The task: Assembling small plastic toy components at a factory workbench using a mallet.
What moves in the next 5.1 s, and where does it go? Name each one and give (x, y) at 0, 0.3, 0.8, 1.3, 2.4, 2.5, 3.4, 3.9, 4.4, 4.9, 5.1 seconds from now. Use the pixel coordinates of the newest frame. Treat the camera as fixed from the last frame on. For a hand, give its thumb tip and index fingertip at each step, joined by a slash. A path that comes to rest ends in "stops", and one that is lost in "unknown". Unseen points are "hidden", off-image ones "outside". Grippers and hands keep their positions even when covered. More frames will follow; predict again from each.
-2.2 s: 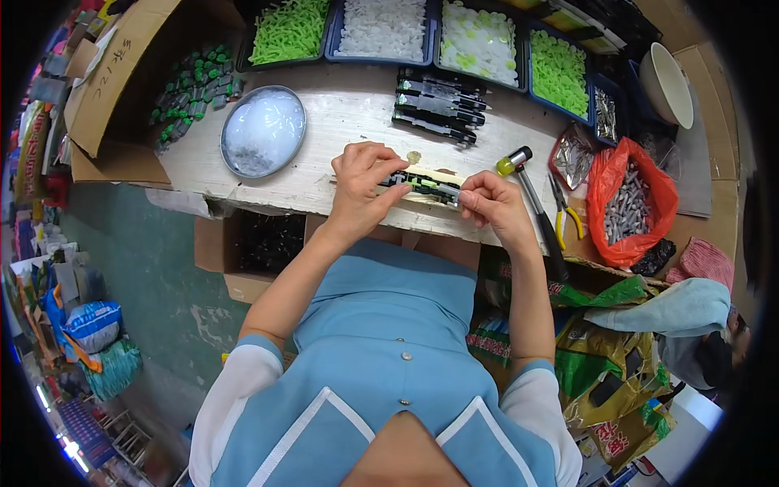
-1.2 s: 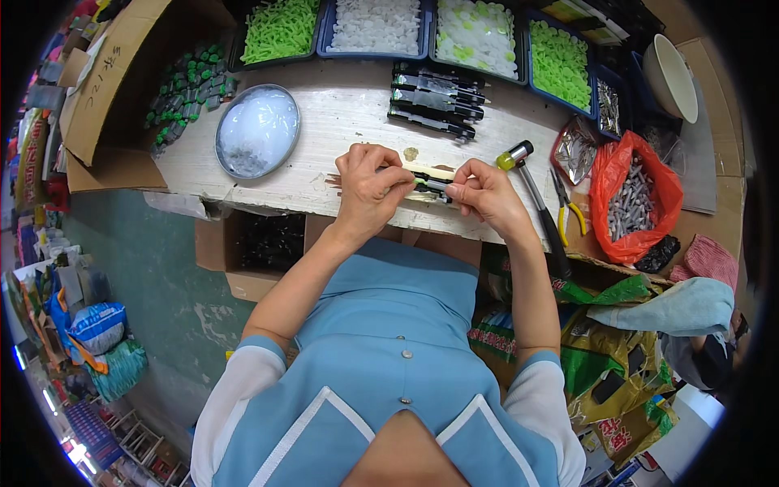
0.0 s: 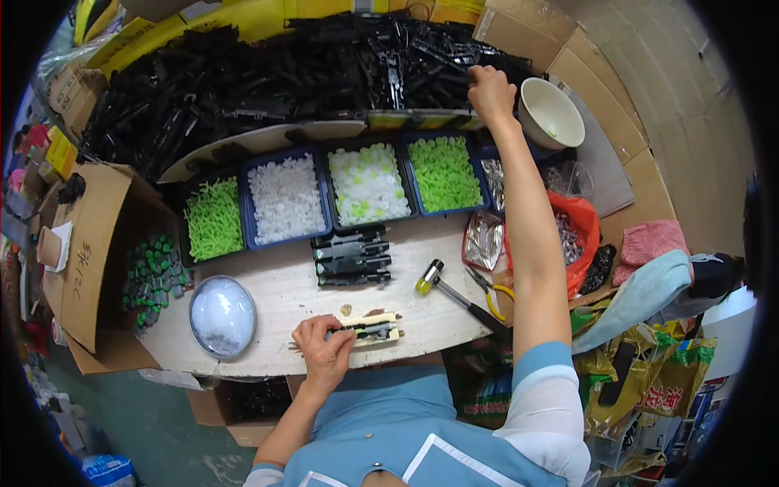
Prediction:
yellow and black mallet: (461, 301) (461, 301) (461, 301) (461, 301) (461, 301) (461, 301) (453, 294) (403, 332) (403, 332) (397, 334) (390, 337)
black toy body with gears: (363, 332) (364, 332) (366, 330) (360, 336) (336, 333) (335, 333) (361, 331) stops
black plastic toy shell: hidden (441, 79) (420, 111) (392, 212) (337, 331) (336, 331) (360, 327) stops
right hand: (475, 85)/(470, 73) (446, 85)/(440, 76) (443, 128)/(439, 116) (422, 214)/(411, 206) (362, 333)/(345, 322) (361, 333)/(343, 322) (446, 296)/(447, 278) (415, 335)/(411, 319) (404, 337)/(412, 331) stops

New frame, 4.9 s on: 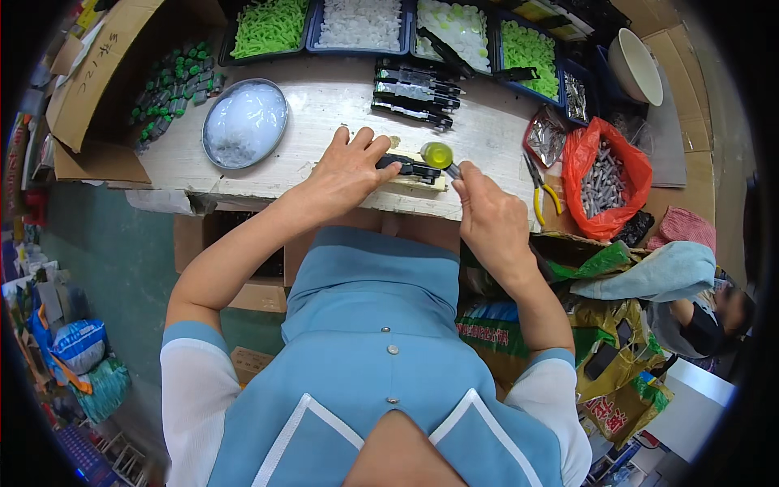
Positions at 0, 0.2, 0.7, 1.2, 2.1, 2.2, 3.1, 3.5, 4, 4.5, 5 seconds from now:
yellow and black mallet: (455, 173) (439, 181) (437, 139) (393, 130) (501, 163) (500, 160) (513, 188) stops
black toy body with gears: (410, 173) (405, 170) (403, 169) (384, 162) (420, 103) (427, 78) hidden hidden hidden hidden hidden
black plastic toy shell: (410, 168) (404, 166) (403, 166) (385, 160) (420, 100) (427, 76) hidden hidden hidden hidden hidden
black plastic toy shell: hidden hidden hidden hidden hidden hidden hidden (423, 112) (408, 151) (373, 163) (387, 164)
gray and green motor block: hidden hidden hidden hidden hidden hidden hidden hidden (197, 123) (173, 155) (363, 157)
left hand: (372, 175)/(396, 165) (367, 172)/(397, 164) (362, 167)/(383, 129) (401, 211)/(415, 185) (397, 113)/(410, 99) (403, 81)/(417, 73) (184, 133)/(183, 127) (201, 113)/(200, 104) (196, 131)/(190, 120) (177, 154)/(172, 147) (373, 159)/(365, 153)
right hand: (455, 186)/(465, 183) (446, 192)/(457, 189) (433, 161)/(439, 162) (408, 143)/(414, 145) (505, 164)/(511, 154) (504, 147)/(509, 136) outside (469, 76)/(438, 74) (380, 165)/(365, 161) (382, 177)/(370, 153) (399, 158)/(397, 144)

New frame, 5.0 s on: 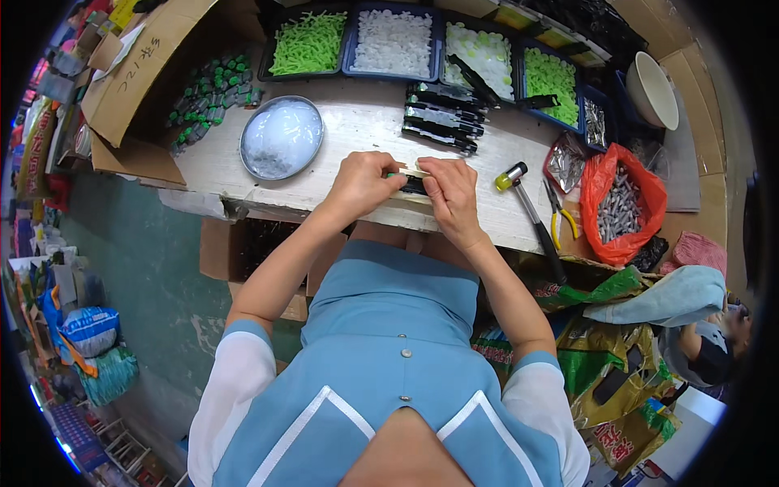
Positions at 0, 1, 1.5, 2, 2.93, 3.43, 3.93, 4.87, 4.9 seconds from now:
small white gear: hidden hidden (386, 44) (390, 51) (414, 194) (413, 195) (407, 185) stops
left hand: (402, 179)/(394, 173) (400, 54)/(393, 44) (390, 51)/(391, 40) (390, 51)/(393, 48) (412, 198)/(416, 184) (412, 197)/(415, 173) (404, 191)/(411, 174) (402, 184)/(404, 171) (403, 184)/(405, 171)
right hand: (426, 180)/(424, 167) (561, 168)/(564, 163) (563, 167)/(565, 158) (566, 167)/(565, 159) (440, 183)/(435, 177) (424, 186)/(419, 179) (424, 189)/(424, 181) (417, 183)/(417, 178) (419, 182)/(419, 178)

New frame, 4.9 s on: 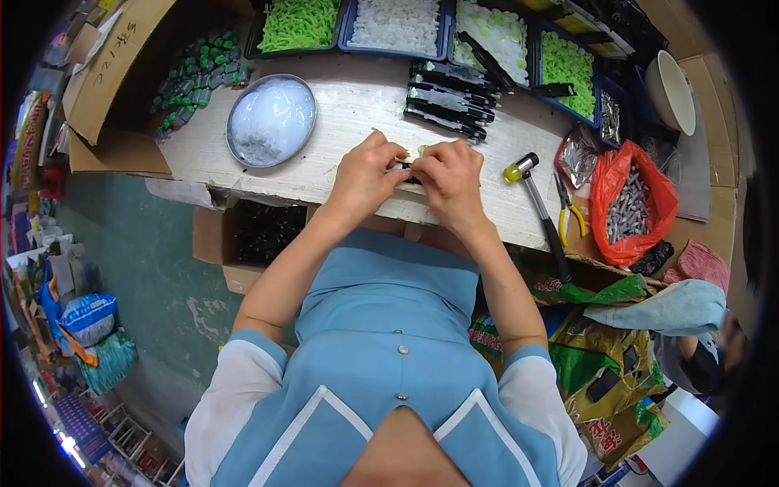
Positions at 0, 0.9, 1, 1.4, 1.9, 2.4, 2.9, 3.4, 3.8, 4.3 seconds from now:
small white gear: hidden hidden hidden (461, 19) (433, 179) (419, 195) (420, 178) hidden hidden hidden
left hand: (402, 173)/(404, 159) (452, 49)/(456, 48) (451, 46)/(456, 46) (464, 17)/(462, 18) (430, 183)/(437, 174) (417, 193)/(422, 191) (415, 181)/(417, 174) (409, 188)/(416, 166) (410, 181)/(416, 170) (540, 107)/(540, 104)
right hand: (420, 172)/(420, 168) (499, 176)/(500, 170) (499, 177)/(500, 171) (493, 179)/(494, 173) (461, 180)/(455, 171) (447, 198)/(426, 187) (429, 187)/(430, 179) (425, 187)/(423, 181) (443, 187)/(437, 178) (571, 167)/(577, 163)

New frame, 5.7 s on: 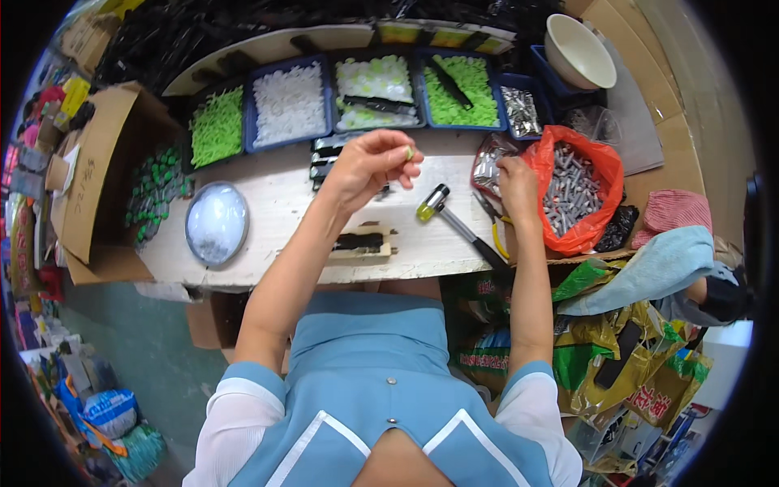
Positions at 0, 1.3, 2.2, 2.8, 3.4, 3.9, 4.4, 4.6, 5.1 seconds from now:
small green gear: (410, 153) (331, 243) (336, 239) (332, 240) stops
thin green plastic lever: hidden hidden hidden hidden hidden hidden hidden (198, 130) (203, 243)
left hand: (402, 150)/(410, 141) (328, 246)/(328, 238) (334, 247)/(332, 241) (339, 247)/(339, 242) (249, 178)/(242, 169) (228, 140)/(222, 128) (210, 130)/(209, 125) (197, 132)/(198, 123) (196, 244)/(190, 237)
right hand: (504, 170)/(500, 164) (334, 231)/(330, 233) (356, 241)/(355, 239) (353, 244)/(351, 240) (566, 180)/(572, 168) (557, 179)/(559, 174) (561, 178)/(563, 176) (560, 178)/(561, 172) (561, 175)/(564, 167)

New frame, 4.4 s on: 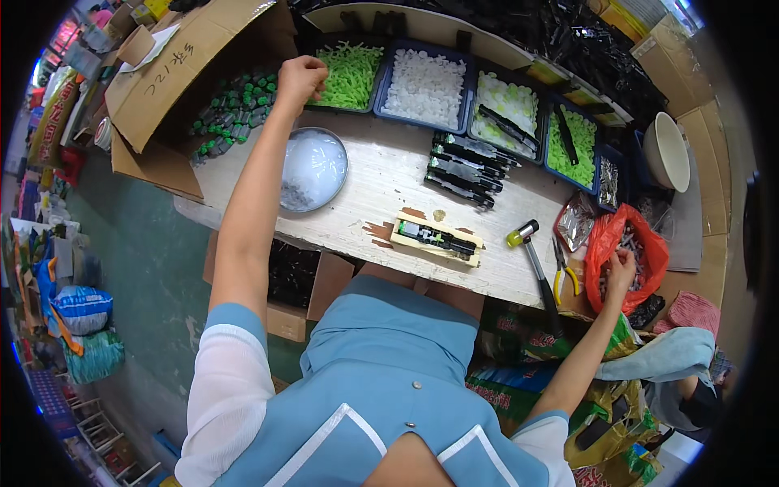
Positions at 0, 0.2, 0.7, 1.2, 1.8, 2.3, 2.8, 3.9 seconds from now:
thin green plastic lever: hidden (318, 70) (280, 184) (285, 167) (353, 191) (413, 226) (420, 232) (450, 236)
gray plastic cylinder: hidden hidden hidden (607, 238) (473, 229) (456, 237) (446, 239) (469, 245)
left hand: (325, 75)/(325, 70) (316, 71)/(319, 63) (272, 182)/(269, 172) (279, 171)/(280, 164) (340, 192)/(342, 183) (403, 224)/(408, 213) (411, 227)/(415, 217) (435, 243)/(438, 227)
right hand: (613, 250)/(615, 249) (612, 250)/(615, 245) (619, 248)/(624, 243) (601, 239)/(607, 230) (474, 235)/(477, 219) (442, 247)/(448, 230) (440, 248)/(447, 236) (476, 251)/(477, 244)

